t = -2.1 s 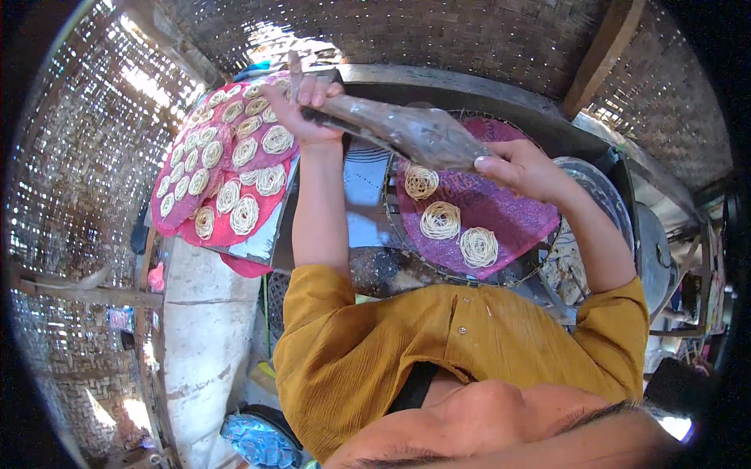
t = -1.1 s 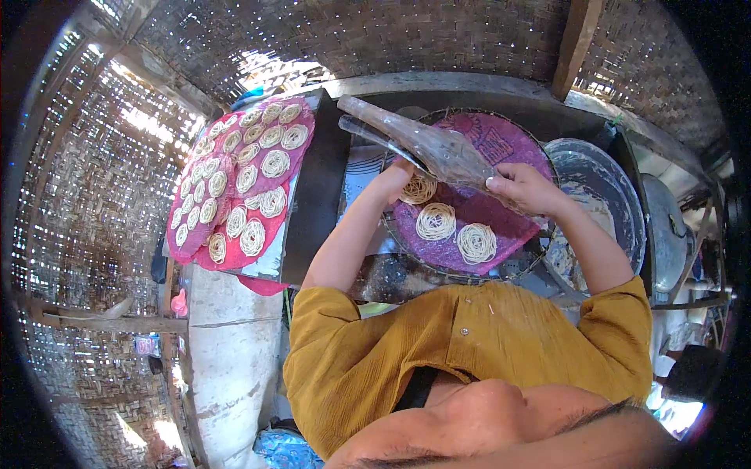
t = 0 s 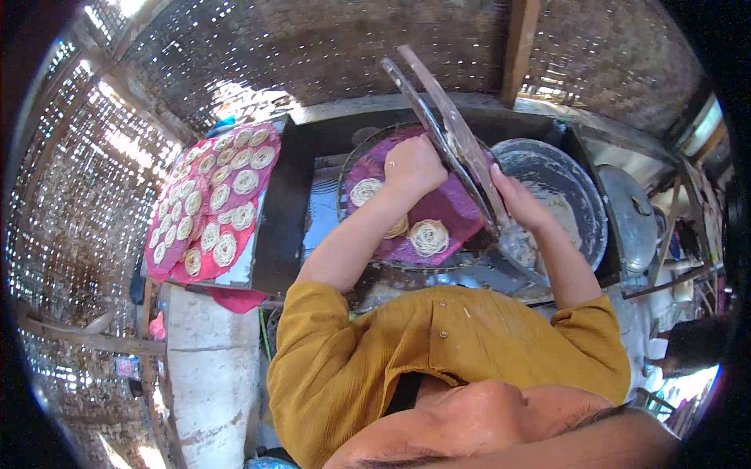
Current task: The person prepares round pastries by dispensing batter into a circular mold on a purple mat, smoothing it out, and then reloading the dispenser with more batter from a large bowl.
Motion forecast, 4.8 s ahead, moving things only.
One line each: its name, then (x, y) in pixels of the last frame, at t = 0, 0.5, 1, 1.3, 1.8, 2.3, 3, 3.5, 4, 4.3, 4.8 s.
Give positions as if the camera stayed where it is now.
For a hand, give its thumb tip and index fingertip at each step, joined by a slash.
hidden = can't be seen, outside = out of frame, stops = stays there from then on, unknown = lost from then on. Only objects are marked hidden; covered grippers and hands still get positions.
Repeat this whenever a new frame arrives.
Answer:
wooden press plunger with long crossbar handle: (468, 147) (577, 221) (620, 216) (542, 173) (446, 188) (456, 205) (518, 229) (540, 240) (520, 229) (507, 233) (537, 217)
metal dough press barrel with two handles: (446, 152) (532, 220) (503, 189) (434, 138) (335, 155) (337, 161) (497, 163) (533, 183) (514, 165) (529, 178) (522, 143)
metal spatula with wooden handle: hidden hidden (569, 253) (544, 242) (583, 226) (562, 230) (619, 176) (611, 178) (638, 159) (592, 176) (590, 143)
left hand: (440, 160)/(430, 156) (512, 223)/(514, 211) (525, 219)/(535, 197) (464, 141)/(469, 124) (337, 160)/(355, 143) (349, 176)/(368, 147) (514, 186)/(514, 168) (543, 201)/(542, 174) (520, 177)/(523, 161) (541, 191)/(531, 172) (532, 150)/(532, 133)
right hand: (494, 165)/(483, 198) (575, 196)/(586, 145) (659, 227)/(666, 231) (540, 247)/(543, 244) (588, 232)/(588, 232) (570, 241)/(571, 238) (636, 203)/(625, 194) (604, 182)/(611, 176) (653, 171)/(665, 171) (594, 185)/(599, 180) (602, 175)/(608, 164)

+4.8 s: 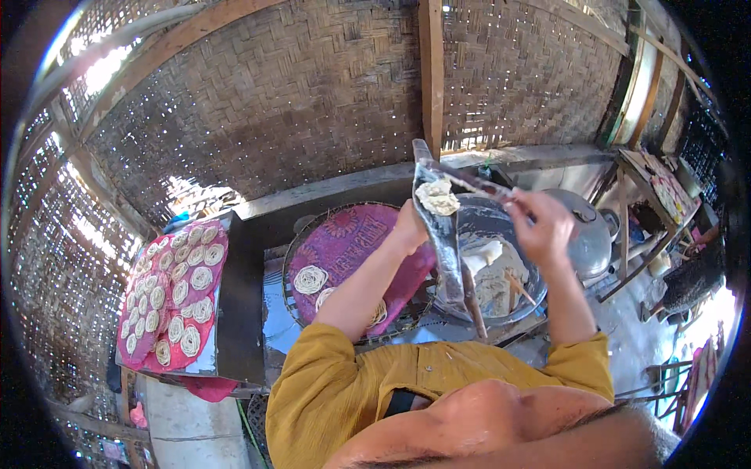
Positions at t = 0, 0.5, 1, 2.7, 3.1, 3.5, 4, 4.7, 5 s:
wooden press plunger with long crossbar handle: (466, 267) (468, 271) (422, 262) (444, 211) (413, 211) (419, 266) (450, 237) (404, 242) (409, 230)
metal dough press barrel with two handles: (437, 204) (440, 208) (344, 201) (428, 275) (334, 249) (299, 223) (372, 265) (383, 265) (367, 269)
metal spatula with wooden handle: (483, 188) (480, 194) (520, 208) (474, 254) (500, 265) hidden hidden hidden hidden
left hand: (447, 208)/(445, 192) (449, 231)/(447, 201) (364, 214)/(367, 195) (448, 255)/(446, 249) (383, 224)/(364, 211) (331, 247)/(318, 209) (386, 285)/(389, 250) (398, 275)/(388, 258) (294, 211)/(321, 133)
right hand: (514, 209)/(517, 197) (509, 214)/(515, 206) (537, 235)/(538, 231) (487, 272)/(491, 268) (507, 275)/(516, 269) (475, 259)/(407, 286) (444, 270)/(451, 189) (421, 290)/(415, 219) (485, 280)/(420, 292)

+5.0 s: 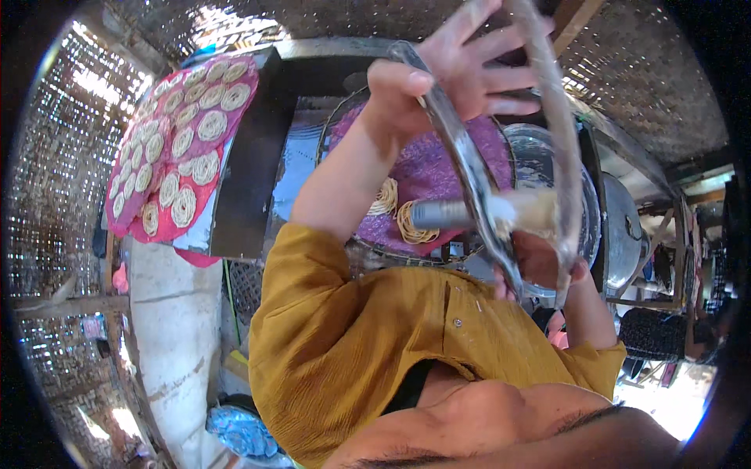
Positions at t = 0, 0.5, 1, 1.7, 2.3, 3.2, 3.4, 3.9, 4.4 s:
wooden press plunger with long crossbar handle: (563, 193) (536, 160) (514, 163) (514, 153) (523, 186) (534, 156) (509, 150) (438, 123) (427, 119)
metal dough press barrel with two handles: (481, 209) (486, 182) (478, 177) (474, 152) (487, 180) (502, 154) (471, 162) (419, 145) (397, 138)
left hand: (427, 84)/outside (421, 38)/(461, 29) (392, 52)/(422, 61) (351, 28)/(383, 34) (414, 48)/(448, 60) (453, 161)/(456, 137) (362, 23)/(437, 34) (308, 46)/(355, 25) (270, 50)/(313, 20)
right hand: (584, 280)/(496, 236) (582, 220)/(517, 206) (565, 229)/(528, 211) (564, 247)/(540, 206) (565, 268)/(542, 237) (562, 235)/(536, 210) (554, 226)/(511, 211) (487, 156)/(475, 184) (485, 169)/(478, 174)

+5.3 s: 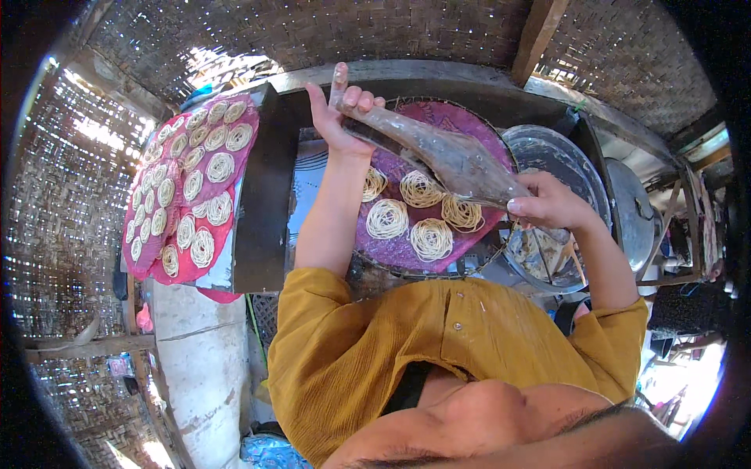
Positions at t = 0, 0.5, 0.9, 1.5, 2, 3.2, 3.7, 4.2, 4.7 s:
wooden press plunger with long crossbar handle: (458, 161) (460, 148) (496, 133) (518, 141) (523, 137) (530, 164) (532, 155) (547, 139) (351, 177)
metal dough press barrel with two handles: (418, 162) (424, 149) (469, 138) (496, 154) (498, 149) (499, 151) (504, 145) (521, 128) (357, 192)
left hand: (298, 93)/(340, 65) (440, 150)/(447, 148) (428, 177)/(425, 162) (403, 43)/(452, 36) (401, 43)/(439, 30) (438, 61)/(478, 57) (513, 161)/(517, 164) (487, 178)/(494, 145) (387, 158)/(368, 135)
right hand: (511, 206)/(501, 200) (508, 197)/(501, 192) (531, 185)/(522, 186) (556, 172)/(541, 199) (560, 179)/(559, 198) (565, 213)/(562, 223) (563, 205)/(561, 212) (568, 187)/(558, 195) (515, 151)/(517, 147)

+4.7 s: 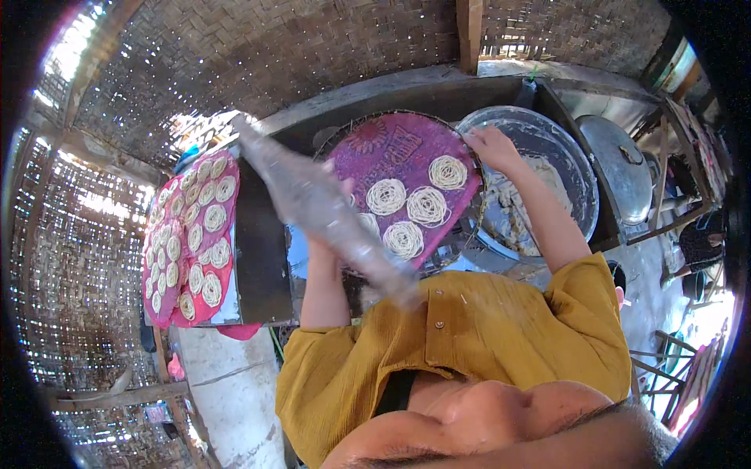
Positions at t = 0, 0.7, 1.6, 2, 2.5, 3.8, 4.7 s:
wooden press plunger with long crossbar handle: (315, 205) (231, 301) (241, 320) (243, 314) (245, 313) (248, 307) (512, 144)
metal dough press barrel with two handles: (323, 217) (258, 299) (264, 313) (265, 308) (266, 307) (271, 302) (491, 171)
left hand: (341, 181)/(319, 166) (257, 278)/(247, 255) (263, 291)/(252, 272) (266, 292)/(255, 271) (270, 289)/(260, 269) (270, 276)/(261, 262) (468, 185)/(467, 175)
right hand: (467, 138)/(472, 134) (462, 253)/(466, 263) (393, 240)/(385, 237) (386, 242)/(381, 238) (381, 237)/(381, 232) (408, 229)/(409, 223) (512, 152)/(524, 110)

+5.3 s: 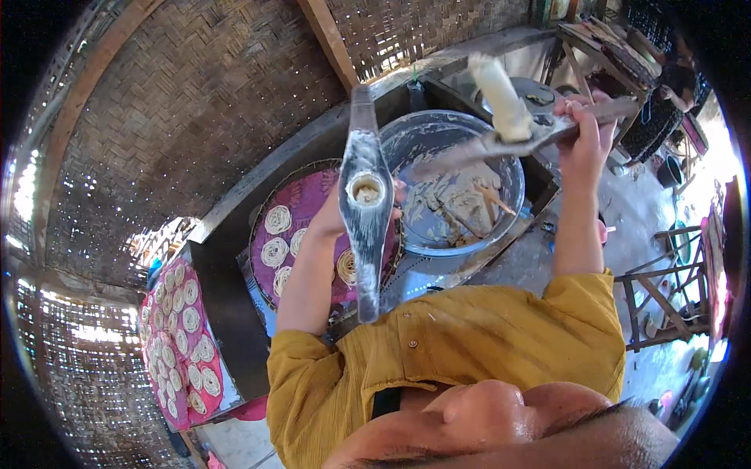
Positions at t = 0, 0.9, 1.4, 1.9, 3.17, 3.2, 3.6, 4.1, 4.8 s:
wooden press plunger with long crossbar handle: (520, 135) (308, 226) (307, 260) (347, 211) (414, 177) (418, 178) (416, 180) (429, 162) (428, 171)
metal dough press barrel with two handles: (367, 191) (219, 269) (215, 302) (251, 226) (385, 138) (387, 138) (409, 146) (380, 132) (385, 142)
metal spatula with wooden handle: (462, 220) (486, 160) (456, 171) (472, 150) (457, 88) (451, 93) (435, 130) (438, 115) (426, 135)
left hand: (391, 218)/(396, 186) (226, 282)/(221, 239) (232, 316)/(222, 272) (285, 215)/(270, 194) (398, 144)/(386, 132) (396, 143)/(385, 131) (424, 149)/(406, 132) (374, 124)/(385, 113) (385, 137)/(384, 129)
right hand: (567, 107)/(582, 90) (498, 161)/(496, 161) (476, 180)/(475, 177) (492, 161)/(487, 159) (505, 93)/(508, 84) (511, 86)/(515, 76) (460, 132)/(460, 128) (470, 134)/(467, 130) (462, 148)/(464, 135)

